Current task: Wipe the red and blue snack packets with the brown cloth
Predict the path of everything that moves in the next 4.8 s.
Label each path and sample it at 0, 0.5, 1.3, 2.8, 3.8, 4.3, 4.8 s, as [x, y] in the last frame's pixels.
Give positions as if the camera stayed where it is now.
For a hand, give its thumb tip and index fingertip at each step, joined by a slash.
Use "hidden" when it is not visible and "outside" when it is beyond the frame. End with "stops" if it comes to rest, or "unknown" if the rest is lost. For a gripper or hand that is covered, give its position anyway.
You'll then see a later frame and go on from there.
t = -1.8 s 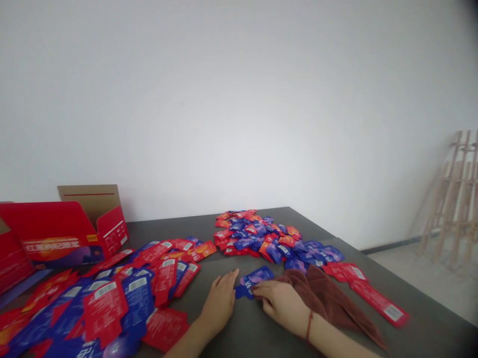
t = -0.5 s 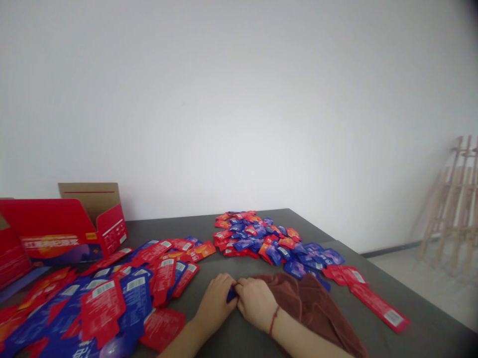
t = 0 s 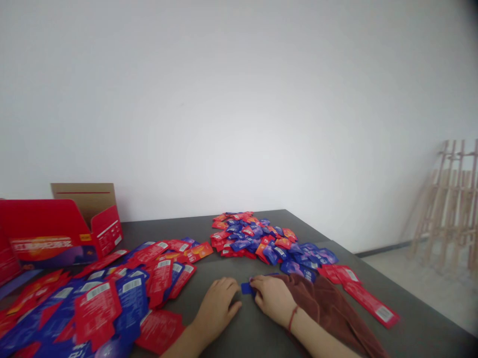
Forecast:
brown cloth: [323, 305] [337, 307] [326, 302] [318, 299] [320, 299] [322, 300] [331, 301]
blue snack packet: [251, 288] [262, 286] [256, 285] stops
left hand: [237, 303]/[242, 296] [246, 319]/[254, 298] [241, 308]/[255, 305] [241, 310]/[252, 294] [238, 308]/[252, 294] stops
right hand: [259, 292]/[250, 289] [277, 284]/[268, 280] [264, 309]/[250, 292] [264, 309]/[252, 298] [267, 307]/[257, 306] [268, 305]/[261, 308] [274, 293]/[266, 293]

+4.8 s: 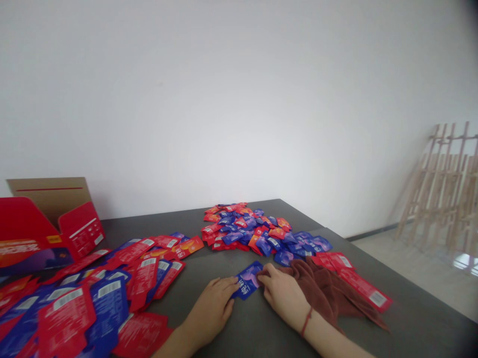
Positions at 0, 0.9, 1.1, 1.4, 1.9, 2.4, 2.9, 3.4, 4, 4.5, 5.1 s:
brown cloth: [325, 290] [314, 289] [326, 290] [308, 289] [318, 288] [321, 290] [307, 285] [314, 286] [313, 284] [318, 288] [303, 283]
blue snack packet: [248, 279] [248, 279] [249, 280] [247, 275] [247, 279] [247, 281] [235, 287] [243, 274] [242, 272] [242, 273] [232, 280]
left hand: [229, 302]/[244, 288] [228, 302]/[244, 289] [228, 302]/[244, 288] [230, 303]/[244, 288] [229, 301]/[243, 286] [227, 294]/[237, 283] [232, 296]/[237, 281] [230, 284]/[236, 284] [226, 280]/[234, 278] [222, 272]/[233, 264] [221, 278]/[227, 265]
right hand: [267, 286]/[259, 285] [260, 293]/[249, 288] [270, 279]/[260, 273] [249, 294]/[239, 288] [259, 270]/[257, 271] [260, 270]/[257, 271] [240, 284]/[236, 282] [252, 270]/[249, 270] [252, 266]/[248, 268] [256, 254]/[251, 250] [240, 279]/[235, 279]

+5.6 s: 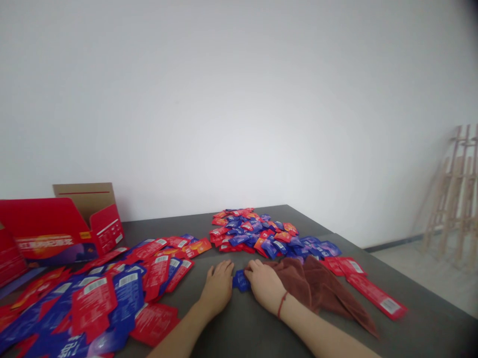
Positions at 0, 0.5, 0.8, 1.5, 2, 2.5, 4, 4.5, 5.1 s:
brown cloth: [314, 286] [307, 285] [305, 285] [321, 284] [326, 286] [324, 287] [317, 288] stops
right hand: [252, 278]/[247, 279] [247, 285]/[240, 287] [244, 289]/[236, 292] [263, 279]/[253, 282] [270, 272]/[264, 274] [261, 274]/[256, 276] [260, 283]/[252, 287] [258, 283]/[247, 281] [254, 280]/[247, 280]

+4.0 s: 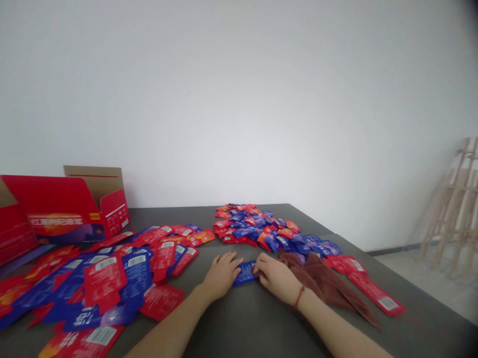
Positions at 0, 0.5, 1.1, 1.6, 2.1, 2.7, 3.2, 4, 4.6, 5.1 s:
brown cloth: [317, 281] [316, 280] [315, 279] [317, 280] [324, 281] [324, 282] [324, 282] [320, 282] [321, 283] [306, 277]
left hand: [238, 269]/[243, 261] [239, 268]/[243, 261] [238, 268]/[243, 260] [249, 280]/[255, 268] [252, 282]/[255, 268] [252, 291]/[252, 266] [252, 291]/[252, 264] [252, 292]/[250, 263] [252, 289]/[250, 264] [249, 288]/[248, 253]
right hand: [262, 273]/[254, 277] [260, 273]/[249, 272] [256, 270]/[249, 270] [261, 265]/[255, 266] [267, 273]/[259, 277] [267, 273]/[259, 277] [267, 277]/[258, 282] [263, 267]/[257, 268] [263, 268]/[255, 271] [253, 276]/[245, 280]

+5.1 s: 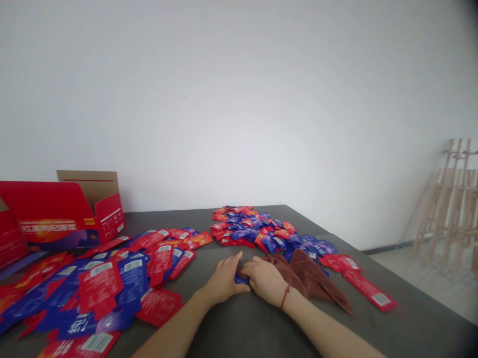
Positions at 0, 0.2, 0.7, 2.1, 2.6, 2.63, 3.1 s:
brown cloth: [302, 276] [314, 279] [305, 277] [311, 282] [315, 286] [314, 285] [325, 287]
right hand: [251, 278]/[243, 282] [261, 272]/[251, 275] [252, 273]/[245, 275] [251, 274]/[245, 274] [253, 282]/[246, 287] [252, 279]/[245, 283] [260, 280]/[255, 285]

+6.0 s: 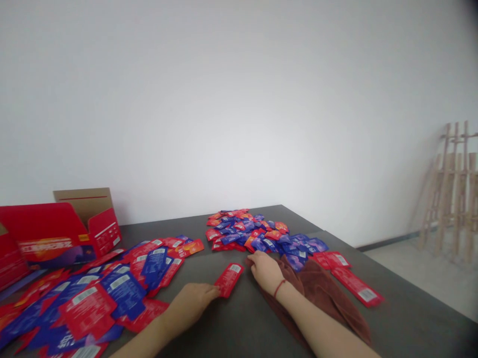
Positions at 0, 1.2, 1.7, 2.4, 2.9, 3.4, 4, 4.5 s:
brown cloth: [314, 291] [300, 284] [305, 284] [300, 286] [315, 288] [315, 288] [295, 286] [291, 286]
red snack packet: [229, 279] [233, 283] [237, 286] [234, 284] [243, 280] [244, 282] [234, 280] [232, 280]
left hand: [212, 300]/[224, 299] [228, 293]/[232, 266] [232, 292]/[239, 292] [232, 299]/[238, 295] [231, 297]/[238, 293] unknown
right hand: [256, 265]/[249, 267] [243, 288]/[234, 294] [243, 280]/[235, 281] [244, 291]/[236, 290] [264, 287]/[253, 284] [263, 281]/[256, 279] [241, 296]/[232, 297] [237, 287]/[233, 292]

